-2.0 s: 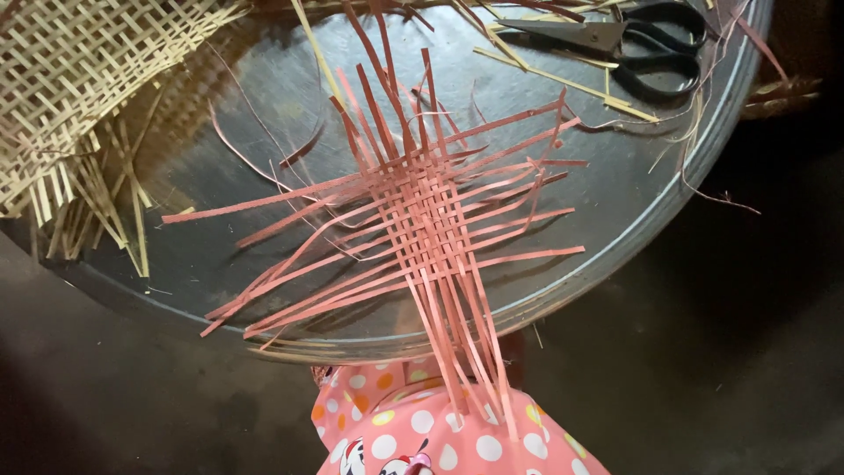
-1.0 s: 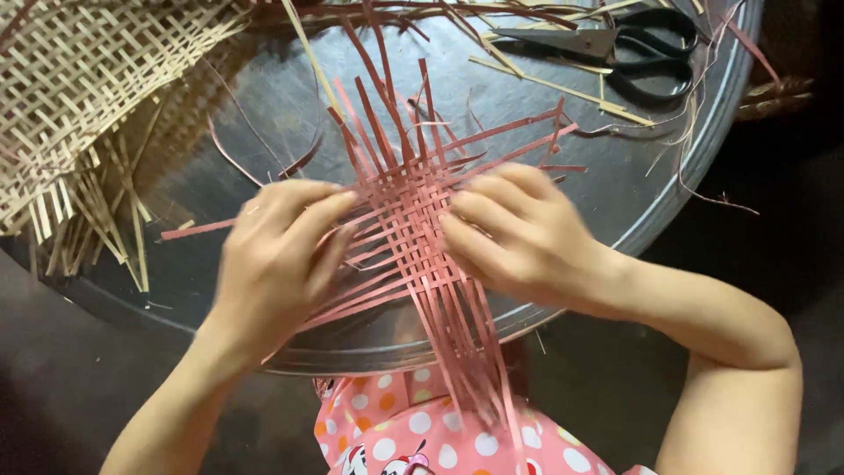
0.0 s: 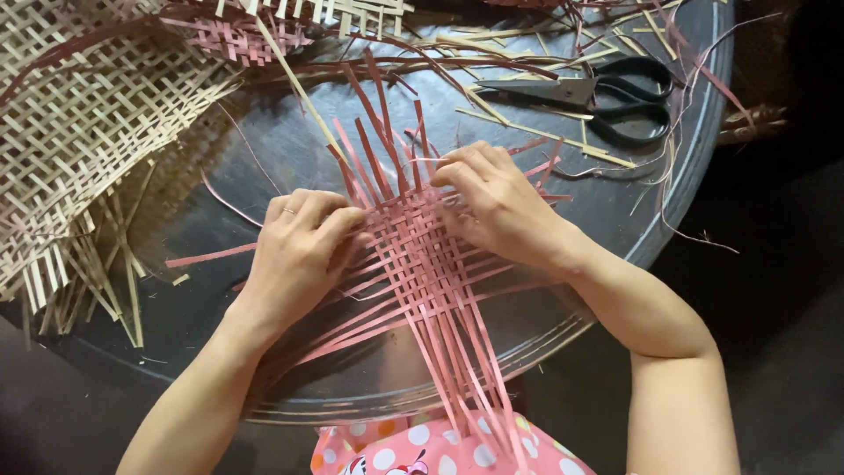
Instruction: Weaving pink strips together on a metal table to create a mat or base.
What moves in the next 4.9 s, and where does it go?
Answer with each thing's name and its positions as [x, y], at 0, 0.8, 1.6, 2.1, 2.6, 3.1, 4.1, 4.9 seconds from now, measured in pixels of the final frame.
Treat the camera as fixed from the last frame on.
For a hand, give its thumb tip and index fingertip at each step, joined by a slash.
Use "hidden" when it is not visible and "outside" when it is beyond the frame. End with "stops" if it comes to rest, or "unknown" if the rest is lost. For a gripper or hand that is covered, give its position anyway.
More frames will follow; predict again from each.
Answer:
left hand: [363, 231]/[366, 217] [378, 231]/[385, 193] [400, 254]/[395, 190] [398, 255]/[400, 189] [399, 258]/[400, 192] [398, 257]/[400, 196] [387, 277]/[395, 210] [391, 281]/[395, 216]
right hand: [437, 207]/[431, 182] [443, 201]/[435, 179] [435, 214]/[431, 179] [434, 215]/[429, 181] [436, 213]/[419, 185] [436, 213]/[417, 192] [435, 222]/[419, 196] [444, 265]/[412, 193]

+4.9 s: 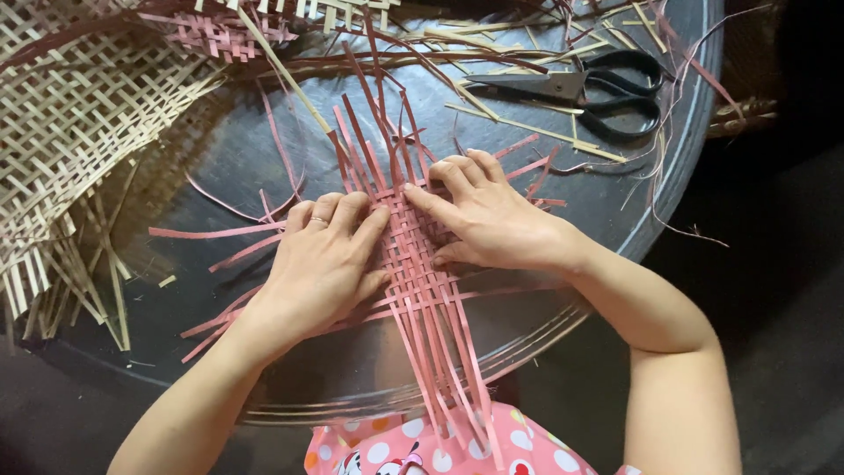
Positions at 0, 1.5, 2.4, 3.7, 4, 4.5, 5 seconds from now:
left hand: [385, 280]/[387, 214] [412, 306]/[391, 228] [407, 321]/[395, 219] [420, 321]/[421, 240] [416, 312]/[424, 241] [413, 305]/[423, 245] [412, 302]/[421, 243]
right hand: [438, 263]/[405, 191] [465, 282]/[423, 212] [473, 287]/[428, 214] [472, 289]/[427, 217] stops

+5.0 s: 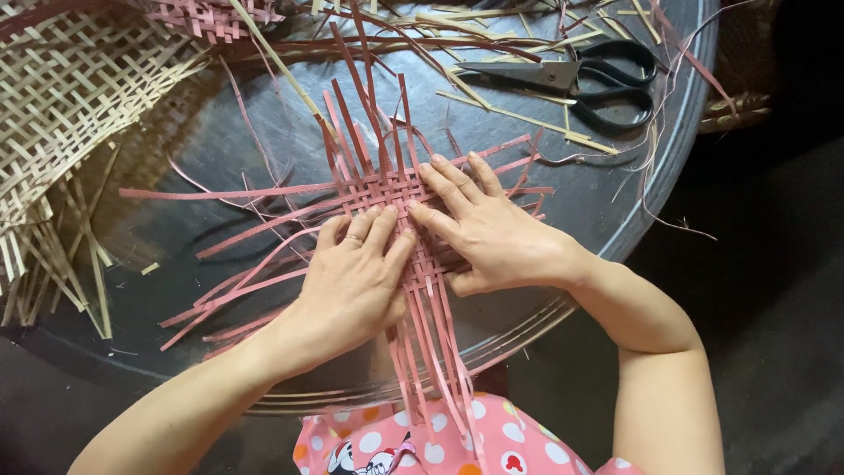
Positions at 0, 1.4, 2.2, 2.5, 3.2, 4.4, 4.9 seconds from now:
pink woven mat with loose strip ends: [400, 237] [401, 236] [394, 236] [387, 238] [386, 238] [383, 239] [377, 240]
left hand: [398, 293]/[407, 232] [398, 303]/[409, 238] [396, 298]/[387, 245] [378, 225]/[360, 188] [380, 225]/[366, 174] [372, 235]/[358, 169] [371, 235]/[360, 173]
right hand: [453, 282]/[413, 207] [453, 259]/[434, 221] [405, 250]/[380, 212] [391, 231]/[377, 200] [391, 226]/[376, 176] [392, 230]/[370, 179] [387, 225]/[369, 178]

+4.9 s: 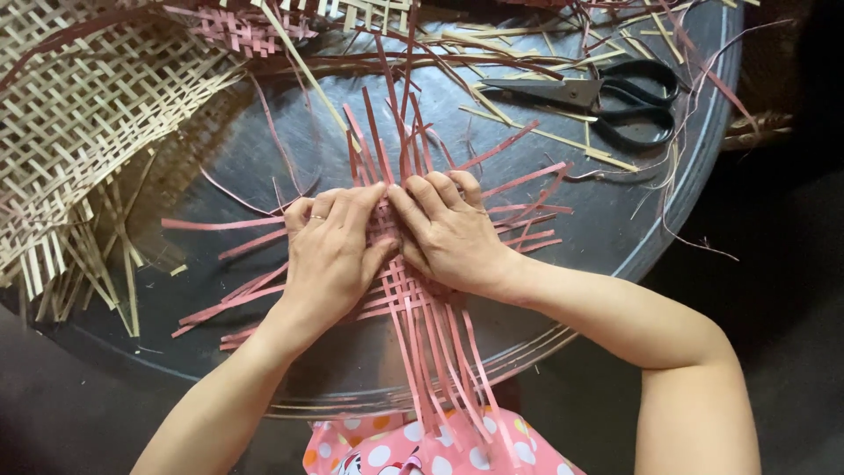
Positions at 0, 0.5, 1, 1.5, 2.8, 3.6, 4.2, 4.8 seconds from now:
pink woven mat with loose strip ends: [397, 251] [402, 247] [399, 249] [400, 252] [414, 265] [421, 265] [412, 265] [418, 270]
long pink weaving strip: hidden hidden hidden hidden hidden [164, 60] [261, 28] hidden
left hand: [391, 246]/[383, 185] [391, 240]/[377, 202] [395, 243]/[380, 208] [393, 241]/[384, 205] outside outside/[244, 11] [251, 25]/[235, 32] [241, 9]/outside
right hand: [406, 236]/[391, 190] [407, 233]/[390, 186] [406, 234]/[389, 189] [405, 237]/[390, 195] [402, 233]/[393, 205] [400, 246]/[396, 211] stops

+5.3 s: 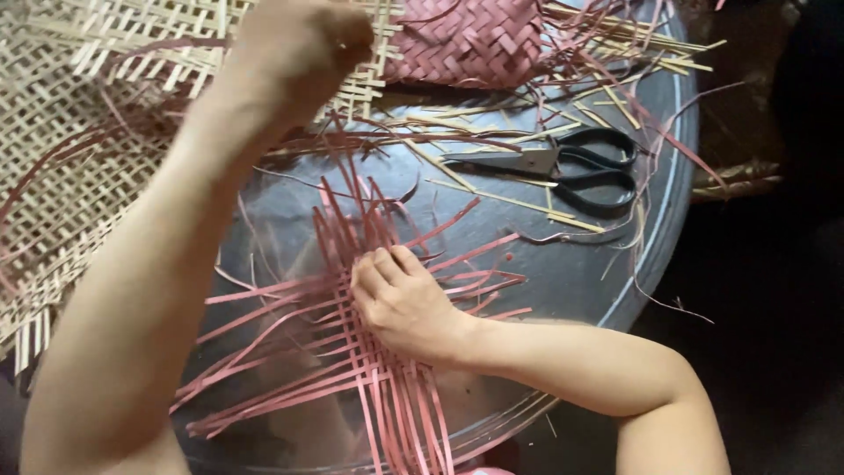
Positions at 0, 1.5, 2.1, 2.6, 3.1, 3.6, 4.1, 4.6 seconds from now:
pink woven mat with loose strip ends: [376, 317] [370, 327] [354, 330] [358, 326] [361, 321] [363, 321] [364, 325] [362, 329]
long pink weaving strip: hidden hidden [366, 213] [253, 184] [371, 179] [391, 172] [342, 146] [391, 332]
left hand: [392, 63]/[395, 69] [38, 222]/[54, 183] [290, 297]/[301, 281] [234, 280]/[235, 266] [304, 283]/[315, 272] [313, 273]/[316, 235] [300, 258]/[322, 243] [319, 320]/[337, 316]
right hand: [366, 294]/[357, 266] [354, 297]/[350, 274] [413, 249]/[398, 244] [365, 290]/[349, 278] [358, 300]/[334, 281] [359, 303]/[336, 287] [358, 303]/[335, 284] [348, 300]/[328, 270]

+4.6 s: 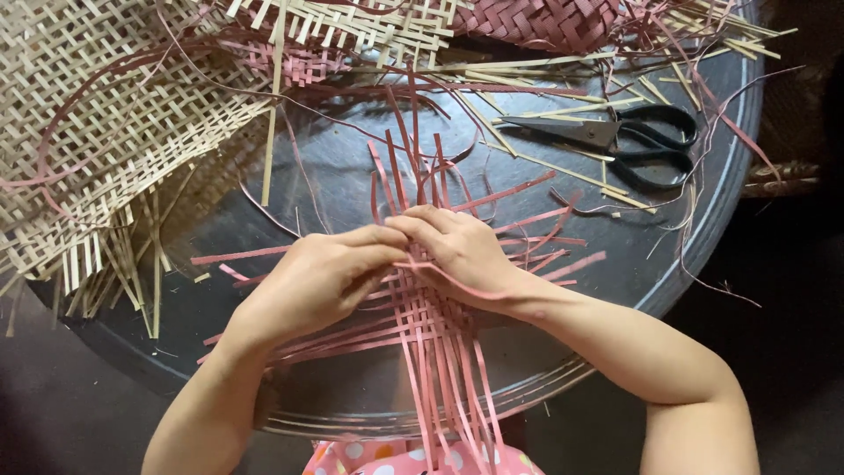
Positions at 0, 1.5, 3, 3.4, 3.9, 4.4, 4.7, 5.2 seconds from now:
long pink weaving strip: [462, 288] [451, 176] [428, 163] [416, 213] [458, 165] [440, 164] [453, 150] [443, 160]
left hand: [390, 269]/[407, 267] [381, 224]/[401, 218] [363, 220]/[396, 207] [376, 217]/[397, 206] [372, 216]/[390, 210] [373, 217]/[395, 202] [389, 216]/[406, 197] [415, 204]/[404, 199]
right hand: [407, 255]/[390, 222] [430, 211]/[400, 177] [413, 213]/[403, 197] [419, 228]/[400, 214] [462, 218]/[434, 199] [441, 217]/[431, 199] [437, 209]/[424, 197] [444, 212]/[423, 198]

